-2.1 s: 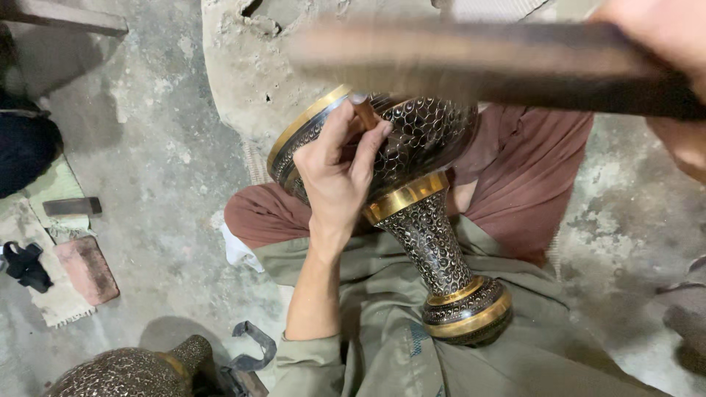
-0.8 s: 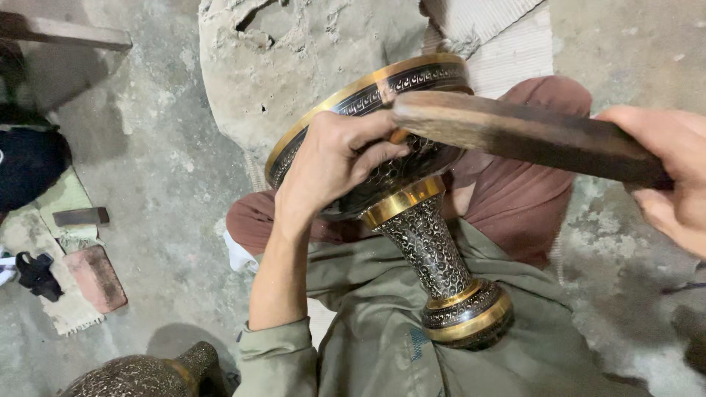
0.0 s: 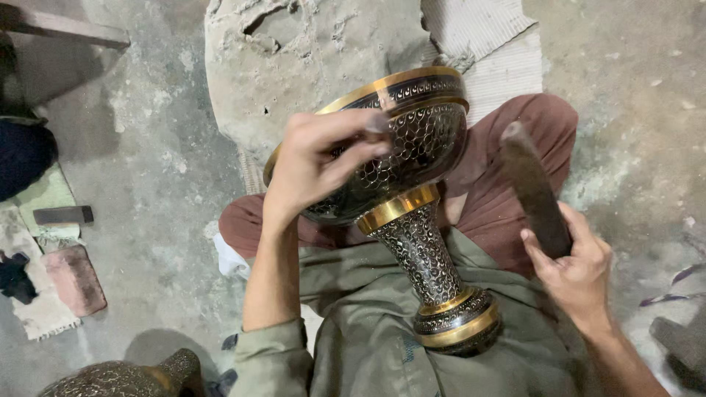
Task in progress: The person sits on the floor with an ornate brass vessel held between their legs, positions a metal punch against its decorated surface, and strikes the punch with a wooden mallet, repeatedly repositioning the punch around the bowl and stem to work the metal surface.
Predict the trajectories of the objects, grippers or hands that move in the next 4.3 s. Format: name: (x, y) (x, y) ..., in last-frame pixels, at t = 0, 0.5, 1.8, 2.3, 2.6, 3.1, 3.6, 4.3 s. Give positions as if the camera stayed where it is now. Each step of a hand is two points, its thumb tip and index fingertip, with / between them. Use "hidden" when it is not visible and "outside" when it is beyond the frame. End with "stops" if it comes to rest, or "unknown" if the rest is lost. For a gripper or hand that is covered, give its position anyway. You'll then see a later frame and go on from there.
orange-handled metal punch: (375, 129) (279, 199) (294, 210) (290, 203) (283, 194) (338, 119) (361, 106) (364, 116)
flat wooden mallet stick: (538, 198) (479, 239) (479, 239) (479, 239) (479, 239) (479, 239) (553, 173) (515, 109)
left hand: (386, 145)/(386, 136) (304, 204)/(296, 195) (316, 219)/(311, 213) (315, 214)/(307, 205) (310, 205)/(301, 196) (349, 143)/(340, 100) (361, 136)/(363, 86) (356, 143)/(364, 98)
right hand: (526, 231)/(553, 203) (495, 273)/(501, 237) unknown

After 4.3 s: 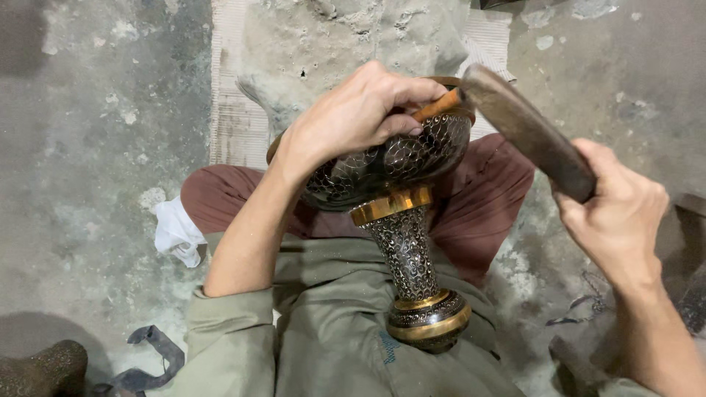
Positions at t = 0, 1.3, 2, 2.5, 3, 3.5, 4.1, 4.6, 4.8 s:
orange-handled metal punch: (437, 106) (390, 95) (443, 115) (443, 150) (438, 138) (417, 114) (368, 111) (397, 106) (411, 102)
flat wooden mallet stick: (535, 137) (532, 80) (522, 150) (546, 207) (586, 181) (522, 140) (522, 50) (512, 113) (506, 138)
left hand: (418, 129)/(446, 89) (403, 118)/(396, 79) (428, 136)/(446, 106) (422, 164)/(455, 146) (419, 150)/(447, 127) (408, 134)/(419, 101) (382, 129)/(365, 97) (402, 129)/(400, 84) (410, 129)/(419, 76)
right hand: (551, 174)/(569, 146) (592, 135)/(587, 93) (549, 188)/(575, 150) (509, 227)/(541, 204) (521, 213)/(554, 189) (567, 174)/(587, 123) (592, 98)/(538, 52) (579, 143)/(547, 91) (573, 176)/(551, 129)

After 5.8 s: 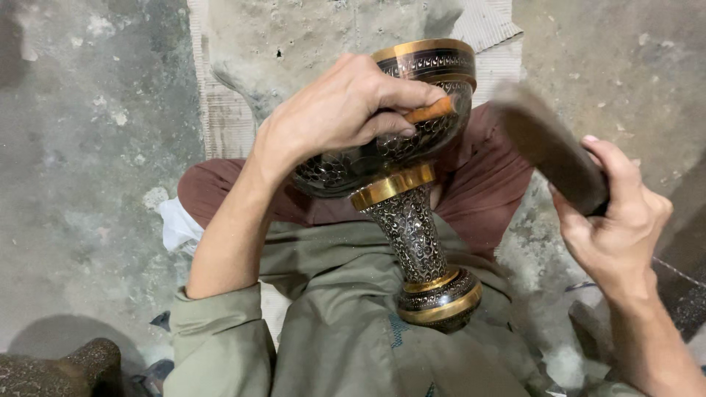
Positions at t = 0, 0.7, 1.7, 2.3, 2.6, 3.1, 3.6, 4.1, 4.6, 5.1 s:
orange-handled metal punch: (430, 110) (428, 126) (358, 107) (363, 105) (381, 94) (421, 111) (427, 140) (413, 127) (375, 126) (370, 121)
flat wooden mallet stick: (554, 151) (590, 167) (494, 72) (492, 79) (509, 103) (552, 140) (536, 180) (562, 154) (509, 129) (467, 130)
left hand: (412, 130)/(445, 93) (405, 144)/(442, 116) (371, 117)/(353, 82) (378, 120)/(360, 81) (385, 120)/(379, 67) (406, 133)/(427, 95) (403, 150)/(437, 132) (401, 144)/(425, 110) (379, 139)/(380, 97) (357, 145)/(349, 136)
right hand: (561, 181)/(587, 141) (532, 197)/(571, 167) (620, 92)/(557, 39) (588, 111)/(540, 50) (581, 138)/(560, 85) (564, 178)/(582, 132) (535, 203)/(565, 178) (549, 176)/(577, 150) (596, 152)/(571, 104) (594, 120)/(524, 70)

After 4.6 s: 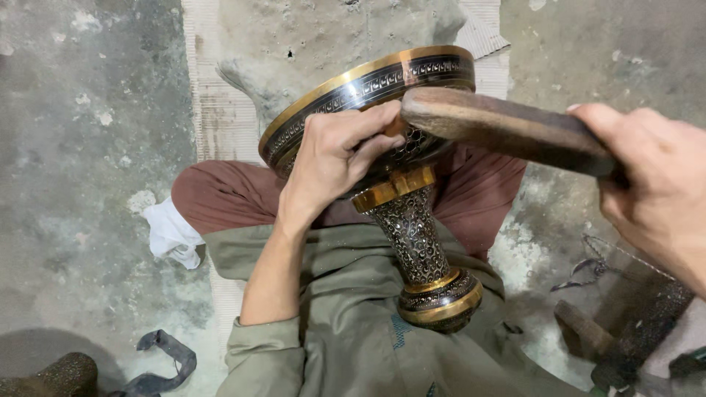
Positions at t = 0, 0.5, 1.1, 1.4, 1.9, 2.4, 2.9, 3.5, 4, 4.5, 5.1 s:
orange-handled metal punch: (395, 126) (389, 122) (382, 117) (403, 130) (440, 141) (442, 163) (383, 128) hidden hidden (245, 179) (258, 166)
flat wooden mallet stick: (518, 131) (487, 130) (504, 125) (531, 130) (568, 162) (511, 189) (510, 150) (509, 155) (515, 159) (558, 191) (512, 272)
left hand: (397, 139)/(402, 97) (373, 145)/(366, 135) (392, 133)/(380, 94) (406, 140)/(413, 100) (422, 154)/(453, 128) (415, 168)/(447, 158) (394, 142)/(386, 109) (395, 156)/(391, 147) (396, 162)/(391, 154) (260, 173)/(254, 169) (263, 150)/(265, 148)
right hand: (599, 153)/(579, 108) (606, 122)/(547, 74) (586, 149)/(559, 102) (592, 141)/(576, 110) (572, 185)/(586, 157) (533, 209)/(551, 186) (558, 185)/(543, 140) (597, 151)/(573, 119) (585, 167)/(567, 124) (526, 202)/(564, 175) (455, 224)/(448, 198)

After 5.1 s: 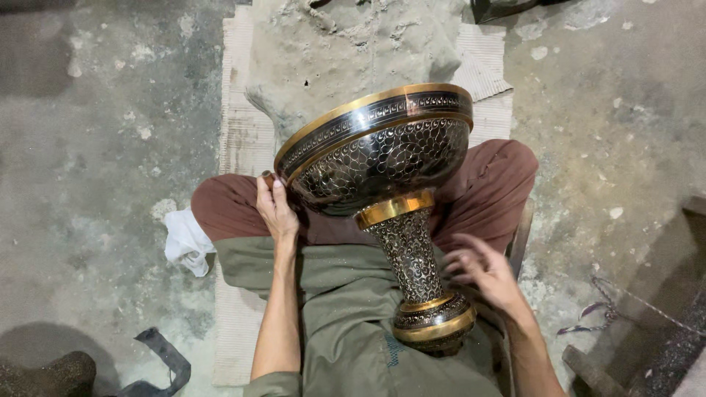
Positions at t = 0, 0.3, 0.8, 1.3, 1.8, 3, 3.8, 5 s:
ornate black and brass vessel: (387, 181) (380, 186) (379, 200) (386, 267) (375, 295) (389, 238) (377, 235) (380, 232)
orange-handled metal punch: (269, 180) (262, 179) (252, 157) (242, 201) (241, 231) (267, 194) (264, 188) (267, 195)
left hand: (274, 165)/(277, 164) (264, 159)/(270, 159) (256, 149)/(261, 147) (246, 197)/(256, 192) (245, 226)/(256, 224) (272, 183)/(273, 183) (270, 181)/(271, 179) (273, 184)/(276, 194)
right hand: (449, 248)/(446, 224) (430, 293)/(403, 256) (446, 336)/(405, 298) outside/(407, 347) outside/(407, 378) (430, 355)/(401, 324) (412, 349)/(390, 321) (421, 346)/(394, 325)

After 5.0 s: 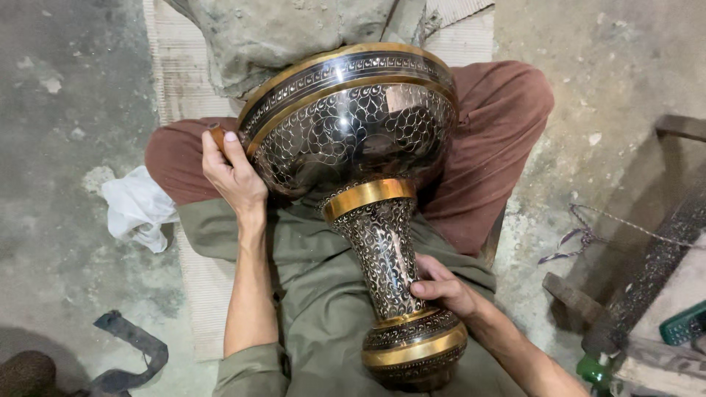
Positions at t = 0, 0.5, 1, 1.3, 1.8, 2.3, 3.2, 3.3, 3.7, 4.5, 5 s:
ornate black and brass vessel: (362, 167) (358, 152) (370, 154) (370, 153) (391, 164) stops
orange-handled metal punch: (218, 137) (216, 128) (217, 128) (216, 130) (309, 108) (339, 86) (432, 131) (432, 133) (438, 147) (356, 151) hidden
flat wooden mallet stick: (493, 238) (493, 238) (493, 238) (493, 238) (501, 216) (521, 185) (469, 173) (463, 167) (490, 175) (493, 140) (463, 140)
left hand: (225, 122)/(230, 136) (222, 118)/(228, 129) (222, 115)/(232, 124) (223, 114)/(229, 125) (337, 127)/(319, 112) (367, 110)/(345, 74) (413, 152)/(444, 119) (415, 150)/(446, 122) (420, 156)/(449, 141) (376, 144)/(361, 142) (369, 154)/(358, 154)
right hand: (417, 289)/(384, 271) (412, 282)/(380, 268) (413, 279)/(382, 268) (418, 272)/(392, 243) (483, 199)/(515, 188) (510, 170)/(511, 177) (472, 202)/(488, 180) (480, 197)/(493, 173) (506, 191)/(531, 170) (575, 147)/(565, 118) (566, 132)/(551, 101)

